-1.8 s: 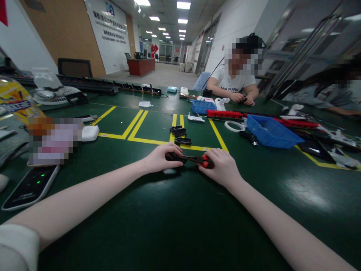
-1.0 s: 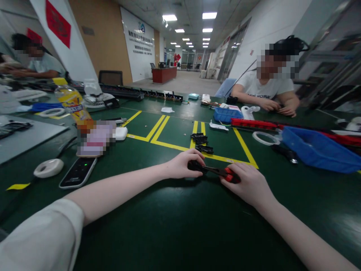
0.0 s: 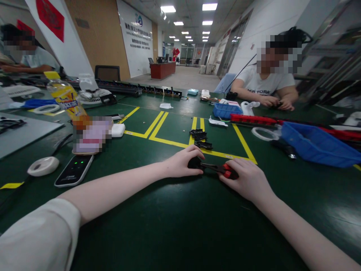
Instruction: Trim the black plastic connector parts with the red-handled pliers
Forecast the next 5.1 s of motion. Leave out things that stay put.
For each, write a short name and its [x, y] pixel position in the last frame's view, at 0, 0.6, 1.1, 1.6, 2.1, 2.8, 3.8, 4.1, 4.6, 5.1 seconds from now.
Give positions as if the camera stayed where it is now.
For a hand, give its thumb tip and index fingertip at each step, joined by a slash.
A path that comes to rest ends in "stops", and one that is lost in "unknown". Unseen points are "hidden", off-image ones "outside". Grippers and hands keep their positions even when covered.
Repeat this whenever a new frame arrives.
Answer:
black plastic connector part: [195, 163] [196, 165] [199, 170] [199, 174] [199, 174] [197, 172] stops
left hand: [201, 173]/[206, 161] [206, 173]/[208, 164] [206, 177]/[213, 172] [207, 180]/[212, 179] [207, 180]/[211, 177] [206, 182]/[211, 174] [206, 180]/[210, 172] [205, 179]/[209, 172] [205, 184]/[208, 170] [206, 183]/[213, 161]

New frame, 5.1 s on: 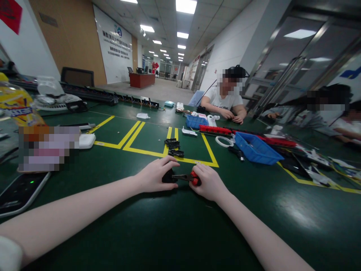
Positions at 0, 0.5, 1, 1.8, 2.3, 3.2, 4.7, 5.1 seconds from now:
left hand: [176, 187]/[182, 166] [176, 189]/[181, 172] [175, 189]/[179, 181] [175, 192]/[179, 185] [175, 193]/[178, 186] [173, 190]/[185, 167] [173, 177]/[175, 169] [173, 183]/[177, 174]

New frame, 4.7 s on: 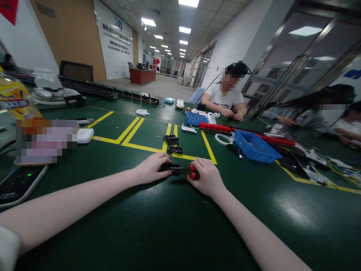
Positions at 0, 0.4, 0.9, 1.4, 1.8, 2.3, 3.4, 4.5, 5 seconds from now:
black plastic connector part: [168, 167] [170, 172] [170, 176] stops
left hand: [171, 173]/[173, 165] [171, 178]/[176, 169] [173, 185]/[176, 174] [174, 184]/[176, 175] stops

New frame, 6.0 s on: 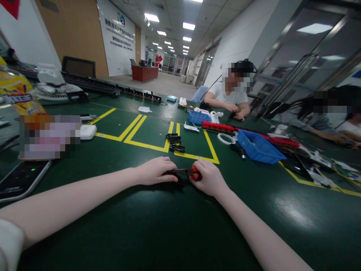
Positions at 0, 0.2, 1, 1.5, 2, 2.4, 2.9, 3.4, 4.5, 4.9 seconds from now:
black plastic connector part: [173, 174] [172, 173] [170, 171] [169, 170] [169, 170] [169, 170] [169, 166] [168, 163] [168, 167] [168, 168]
left hand: [178, 179]/[176, 176] [178, 180]/[177, 175] [177, 179]/[182, 174] [175, 180]/[180, 175] [175, 179]/[181, 174] [175, 179]/[180, 173] [175, 174]/[180, 168] [175, 168]/[180, 164] [175, 173]/[178, 173] [175, 174]/[178, 172]

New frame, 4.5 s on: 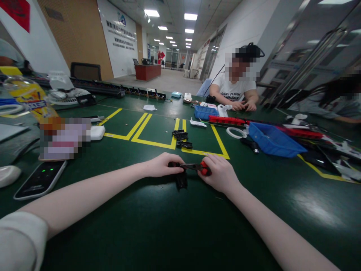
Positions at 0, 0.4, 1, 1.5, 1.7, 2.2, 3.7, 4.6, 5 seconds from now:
black plastic connector part: [175, 165] [175, 165] [176, 166] [175, 166] [176, 173] stops
black plastic connector part: [181, 181] [181, 181] [181, 181] [181, 181] [181, 181] [189, 181] [189, 176] [185, 178] hidden
left hand: [183, 171]/[186, 170] [183, 171]/[187, 170] [183, 174]/[186, 170] [185, 177]/[190, 167] [181, 198]/[194, 167] [183, 186]/[190, 173] [182, 181]/[191, 163] [183, 191]/[183, 173] [185, 187]/[183, 170]
right hand: [201, 170]/[203, 167] [201, 169]/[202, 163] [200, 170]/[202, 166] [201, 168]/[202, 161] [200, 168]/[201, 162] [200, 169]/[201, 161] [199, 170]/[199, 162] [196, 173]/[198, 164] [193, 175]/[199, 165]

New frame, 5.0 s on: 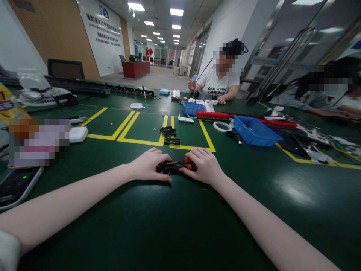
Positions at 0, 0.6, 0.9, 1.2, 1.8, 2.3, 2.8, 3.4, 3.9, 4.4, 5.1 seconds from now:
left hand: [172, 181]/[171, 165] [173, 177]/[170, 161] [173, 176]/[170, 160] [173, 175]/[169, 160] [170, 168]/[173, 159] [170, 166]/[172, 163] [169, 166]/[173, 163] [169, 165]/[172, 162] [168, 165]/[173, 162] [165, 172]/[176, 161] [167, 174]/[174, 163]

